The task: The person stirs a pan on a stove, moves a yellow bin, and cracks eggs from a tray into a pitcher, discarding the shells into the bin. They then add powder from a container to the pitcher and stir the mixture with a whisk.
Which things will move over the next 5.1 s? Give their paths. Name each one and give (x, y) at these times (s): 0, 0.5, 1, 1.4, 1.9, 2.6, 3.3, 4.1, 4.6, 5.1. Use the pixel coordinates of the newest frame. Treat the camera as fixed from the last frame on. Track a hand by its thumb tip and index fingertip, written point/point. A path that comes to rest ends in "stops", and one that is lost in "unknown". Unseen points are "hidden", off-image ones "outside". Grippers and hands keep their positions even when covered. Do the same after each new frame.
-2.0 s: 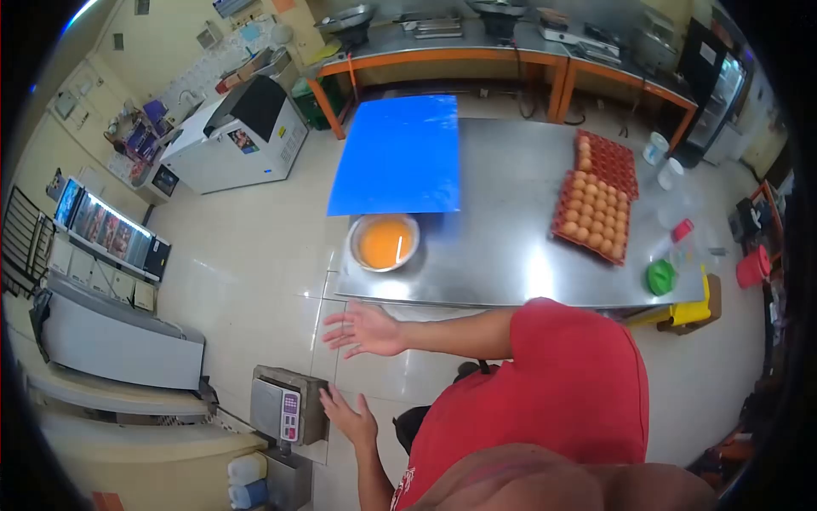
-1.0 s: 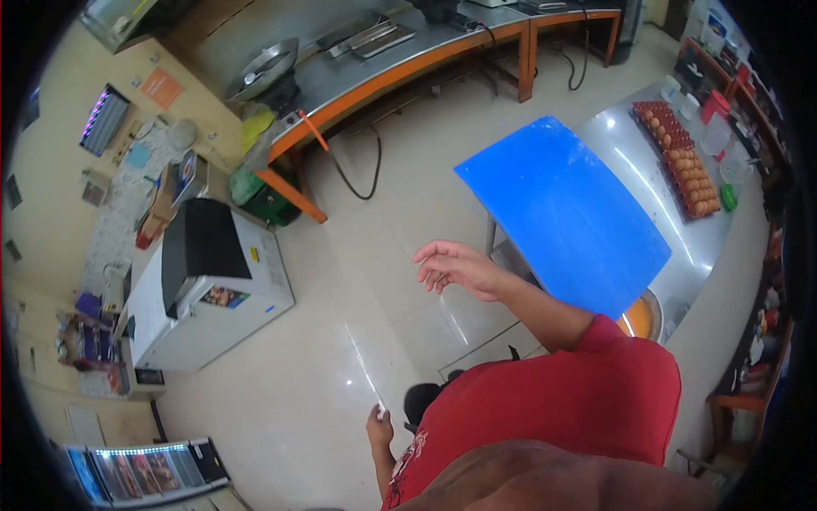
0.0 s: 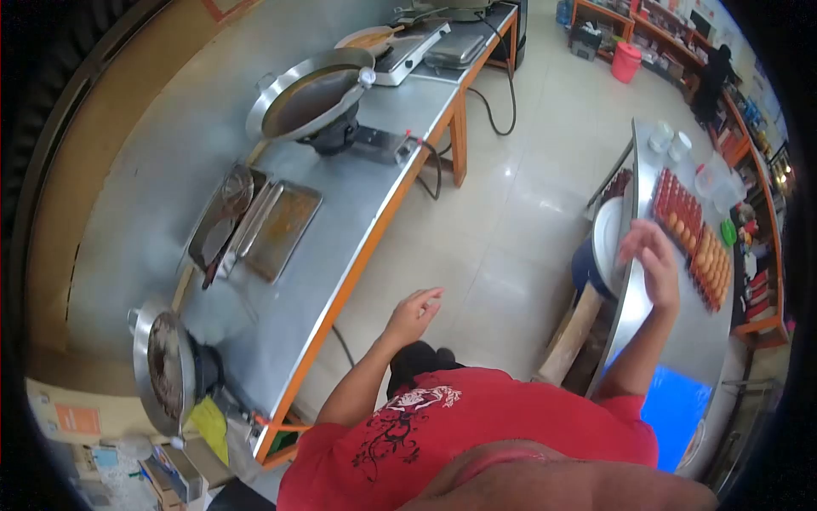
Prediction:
pink spatula with wooden handle: (378, 34) (378, 34) (378, 37) (376, 17) (373, 33) (369, 19) (369, 32) (389, 18) (363, 23) (369, 23)
left hand: (435, 305)/(438, 288) (454, 127)/(455, 122) (432, 56)/(427, 56) (421, 35)/(410, 35) stops
right hand: (648, 247)/(634, 222) (463, 85)/(459, 82) (392, 32)/(390, 29) (390, 8)/(379, 8) (386, 24)/(376, 27) (381, 11)/(374, 14) (384, 23)/(374, 27) (400, 11)/(392, 16) (375, 16)/(370, 18) (379, 20)/(376, 22)

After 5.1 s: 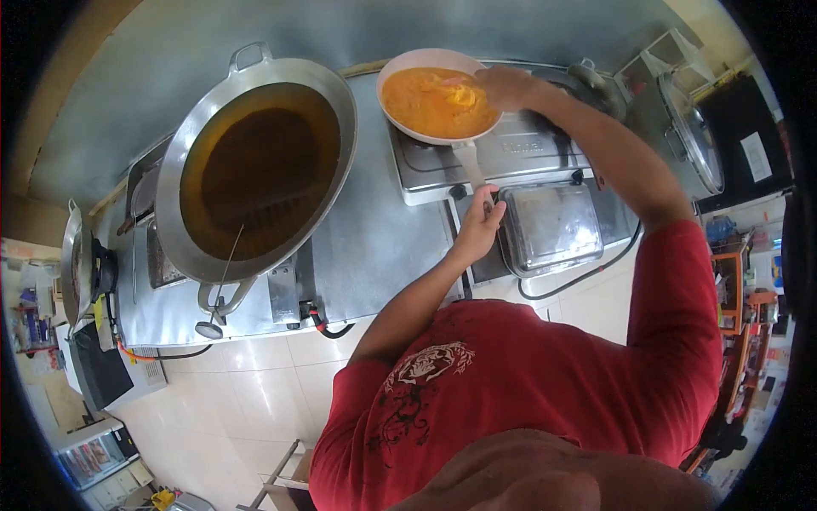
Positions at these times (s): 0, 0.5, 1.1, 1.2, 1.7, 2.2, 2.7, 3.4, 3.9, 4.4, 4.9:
pink spatula with wooden handle: (467, 82) (475, 101) (485, 100) (485, 98) (470, 165) (480, 179) (509, 211) hidden hidden hidden hidden
left hand: (502, 206)/(497, 191) (498, 221)/(494, 197) (483, 240)/(483, 215) (470, 247)/(473, 223) (407, 285)/(411, 268) (426, 324)/(426, 308) (476, 396)/(469, 384) (578, 463)/(570, 465) (614, 481)/(607, 482) (604, 497)/(601, 498) (591, 510)/(587, 510)
right hand: (487, 96)/(482, 90) (502, 103)/(500, 98) (521, 107)/(513, 99) (530, 114)/(520, 105) (484, 205)/(478, 174) (480, 204)/(481, 167) (532, 218)/(525, 189) (555, 480)/(549, 491) outside outside outside

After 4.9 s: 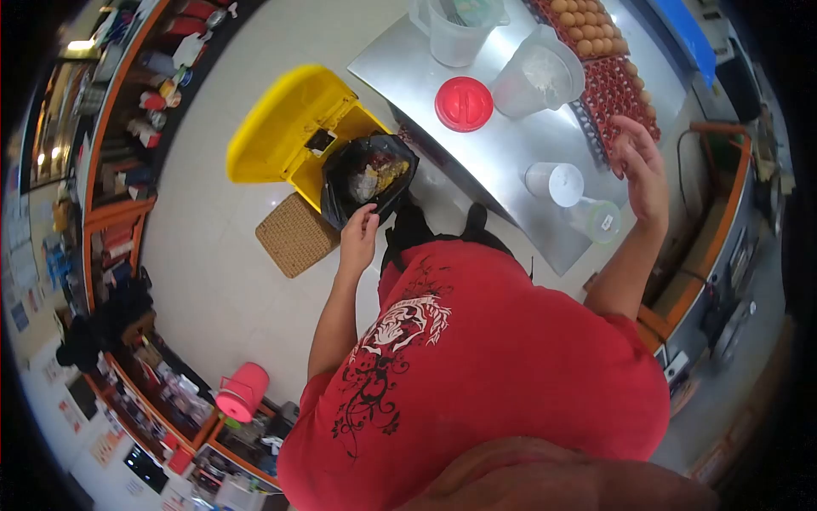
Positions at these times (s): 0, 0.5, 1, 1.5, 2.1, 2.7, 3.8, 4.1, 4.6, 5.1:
yellow pedal bin: (342, 156) (342, 156) (342, 156) (350, 168) (375, 193) (473, 277) (475, 274) (484, 273) (471, 286) (471, 286)
left hand: (377, 217)/(375, 208) (349, 192)/(349, 184) (243, 148)/(234, 137) (301, 159)/(291, 153) (329, 172)/(319, 163) (438, 243)/(439, 237) (297, 220)/(296, 214) (317, 192)/(314, 185) (308, 102)/(307, 100) (314, 106)/(313, 103)
right hand: (624, 145)/(613, 118) (487, 177)/(477, 162) (445, 198)/(440, 198) (409, 208)/(408, 210) (406, 242)/(405, 239) (416, 296)/(424, 285) (424, 257)/(436, 253) (438, 248)/(445, 241) (434, 243)/(442, 244) (426, 258)/(429, 254)

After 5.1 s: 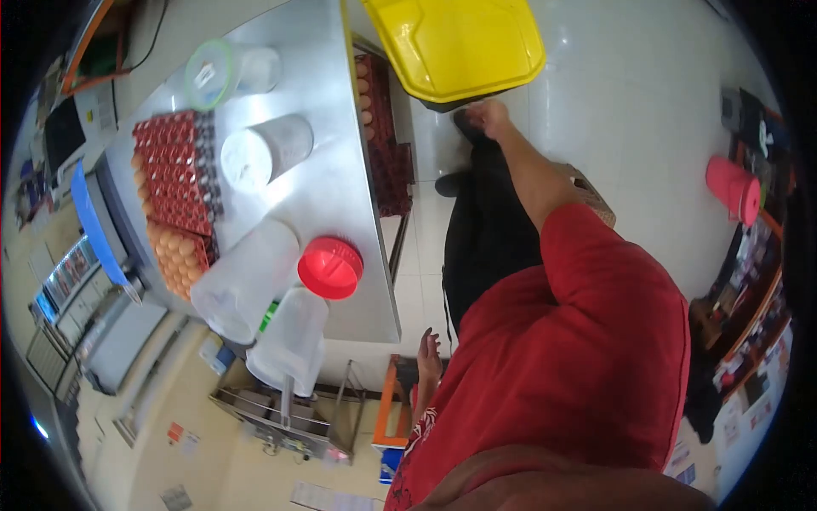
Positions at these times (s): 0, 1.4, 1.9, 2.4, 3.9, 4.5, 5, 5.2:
red tray full of eggs: (371, 100) (346, 109) (338, 113) (351, 121) (476, 171) (476, 146) (235, 252) (172, 296)
left hand: (426, 336)/(428, 328) (443, 327)/(447, 325) (442, 329)/(444, 326) (443, 321)/(447, 317) (439, 301)/(436, 295) (393, 236)/(396, 206) (226, 417)/(230, 372) (181, 424)/(186, 388)
right hand: (475, 105)/(470, 105) (359, 116)/(349, 109) (365, 115)/(356, 105) (384, 119)/(377, 118) (529, 168)/(501, 144) (560, 171)/(518, 135) (221, 242)/(209, 226) (119, 302)/(127, 301)

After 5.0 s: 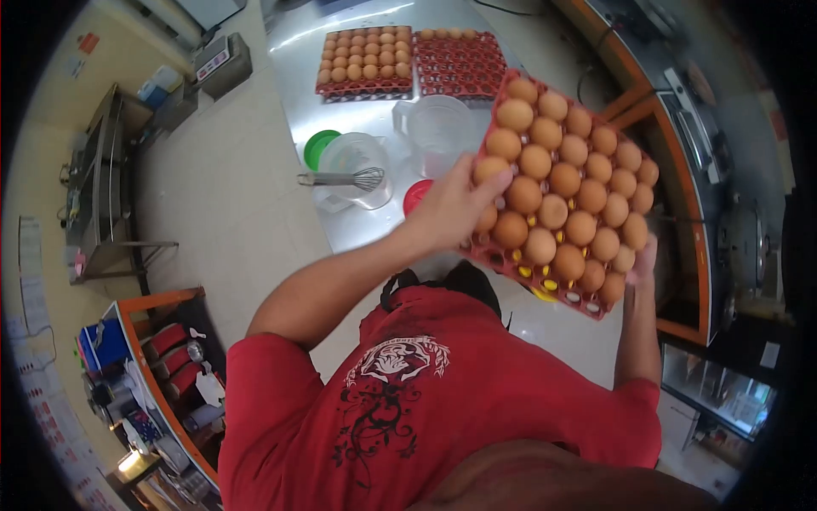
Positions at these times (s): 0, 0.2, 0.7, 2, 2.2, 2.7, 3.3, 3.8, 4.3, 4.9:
red tray full of eggs: (562, 192) (520, 117) (399, 8) (374, 59) stops
pair of brown eggs: (462, 34) (462, 34) (462, 34) (462, 34) (462, 34) (462, 34) (482, 24) (626, 179) (557, 336) (564, 293)
left hand: (505, 172)/(490, 168) (451, 77)/(440, 89) outside/(342, 8) (336, 56)/(321, 62) (330, 58)/(312, 56) (237, 207)/(229, 202) (267, 289)/(260, 285) (358, 267)/(359, 261) (406, 256)/(409, 249) (489, 266)/(489, 260)
right hand: (628, 228)/(609, 205) (613, 148)/(584, 124) (473, 13)/(446, 4) (421, 53)/(412, 47) (427, 45)/(418, 42) (455, 38)/(451, 29) (479, 20)/(482, 18) (643, 164)/(620, 148) (574, 324)/(566, 320) (571, 279)/(565, 280)

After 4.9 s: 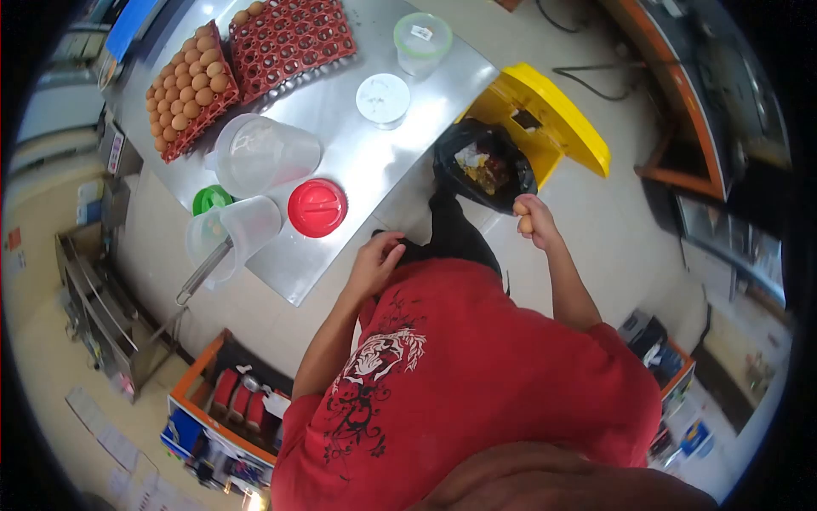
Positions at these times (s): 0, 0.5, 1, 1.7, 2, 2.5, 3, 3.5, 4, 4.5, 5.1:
yellow pedal bin: (511, 147) (505, 135) (503, 147) (490, 169) (487, 171) (493, 174) (487, 178) stops
pair of brown eggs: (523, 216) (581, 135) (566, 155) (541, 186) (497, 221) (516, 232) (485, 226) (432, 264) (409, 225) (417, 190) (440, 194)
clear plastic pitcher: (264, 155) (264, 155) (264, 155) (264, 155) (264, 155) (264, 155) (264, 155) (264, 155) (264, 155) (264, 155) (295, 153)
left hand: (402, 247)/(401, 237) (466, 191)/(453, 192) (465, 183)/(455, 182) (441, 190)/(423, 177) (464, 169)/(448, 153) (474, 158)/(464, 137) (411, 256)/(413, 239) (319, 323)/(315, 307) (324, 286)/(314, 268) (328, 259)/(307, 243) (316, 198)/(300, 192)
right hand: (524, 200)/(518, 201) (574, 135)/(581, 106) (581, 142)/(593, 115) (533, 186)/(563, 158) (494, 211)/(502, 207) (520, 218)/(513, 222) (491, 204)/(476, 215) (437, 241)/(418, 246) (409, 201)/(391, 203) (407, 166)/(393, 168) (436, 164)/(417, 167)

